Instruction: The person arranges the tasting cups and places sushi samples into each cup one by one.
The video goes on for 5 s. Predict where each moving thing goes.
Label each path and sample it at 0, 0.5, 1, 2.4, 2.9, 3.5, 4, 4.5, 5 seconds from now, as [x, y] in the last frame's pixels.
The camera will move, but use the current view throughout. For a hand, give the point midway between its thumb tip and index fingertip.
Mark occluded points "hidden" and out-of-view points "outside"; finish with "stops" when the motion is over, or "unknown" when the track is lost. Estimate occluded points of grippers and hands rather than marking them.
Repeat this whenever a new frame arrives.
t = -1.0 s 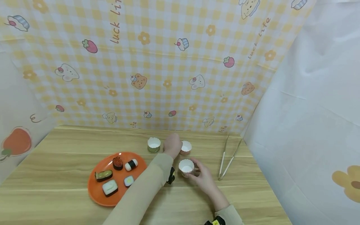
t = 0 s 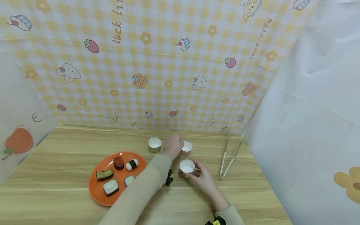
left hand: [178, 146] [181, 147] [183, 151] [180, 163] stops

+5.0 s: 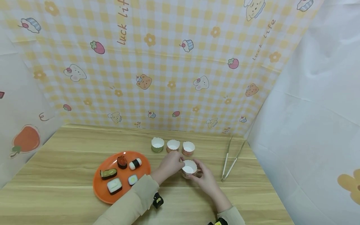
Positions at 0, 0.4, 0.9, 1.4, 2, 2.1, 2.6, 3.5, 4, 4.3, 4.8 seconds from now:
white patterned paper cup: [190, 168] [190, 168] [189, 168] [187, 164] [180, 158] [179, 158] [170, 158] [160, 162] stops
left hand: [181, 164] [182, 164] [181, 164] [179, 161] [173, 152] [171, 152] [163, 153] [150, 158] stops

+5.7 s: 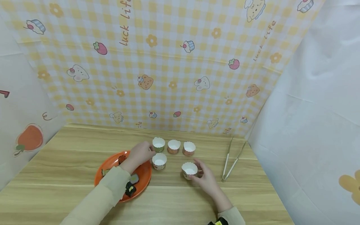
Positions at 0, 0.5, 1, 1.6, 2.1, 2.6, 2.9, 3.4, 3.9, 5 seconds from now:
left hand: [151, 154] [156, 152] [162, 153] [169, 159] [176, 164] [180, 168] [181, 170] [182, 171] [181, 172] [178, 171]

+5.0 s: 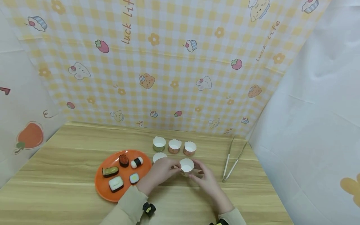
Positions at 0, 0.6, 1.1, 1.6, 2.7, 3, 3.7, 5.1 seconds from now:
white patterned paper cup: [187, 167] [183, 164] [180, 160] stops
left hand: [179, 171] [176, 168] [174, 164] [173, 163] [173, 164] [173, 165] [173, 162] [160, 156]
right hand: [188, 169] [195, 165] [205, 160] [213, 158] [231, 160] [232, 161] [232, 163] [234, 164]

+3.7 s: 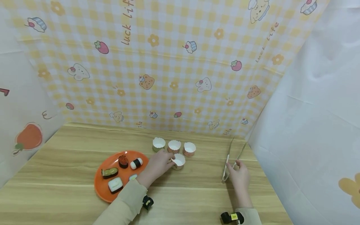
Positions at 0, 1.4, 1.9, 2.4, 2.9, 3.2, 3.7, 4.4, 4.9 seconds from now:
left hand: [173, 163] [160, 157] [147, 154] [129, 151] [115, 151] [107, 153] [99, 155] [95, 161] [96, 165]
right hand: [231, 164] [234, 164] [232, 164] [230, 165] [230, 165] [228, 167] [228, 169] [229, 172] [231, 171]

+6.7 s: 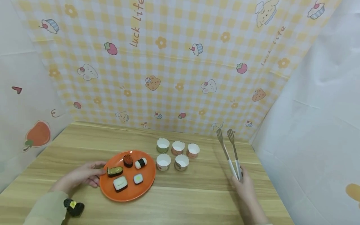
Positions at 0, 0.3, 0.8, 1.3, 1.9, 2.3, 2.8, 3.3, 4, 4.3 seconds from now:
metal tongs with white handles: [232, 156] [228, 155] [218, 155] [212, 155] [200, 157] [192, 158] [184, 164] [178, 170] [171, 178] [169, 181]
right hand: [235, 171] [232, 170] [222, 170] [217, 169] [208, 171] [202, 172] [195, 175] [192, 180] [187, 186] [185, 188]

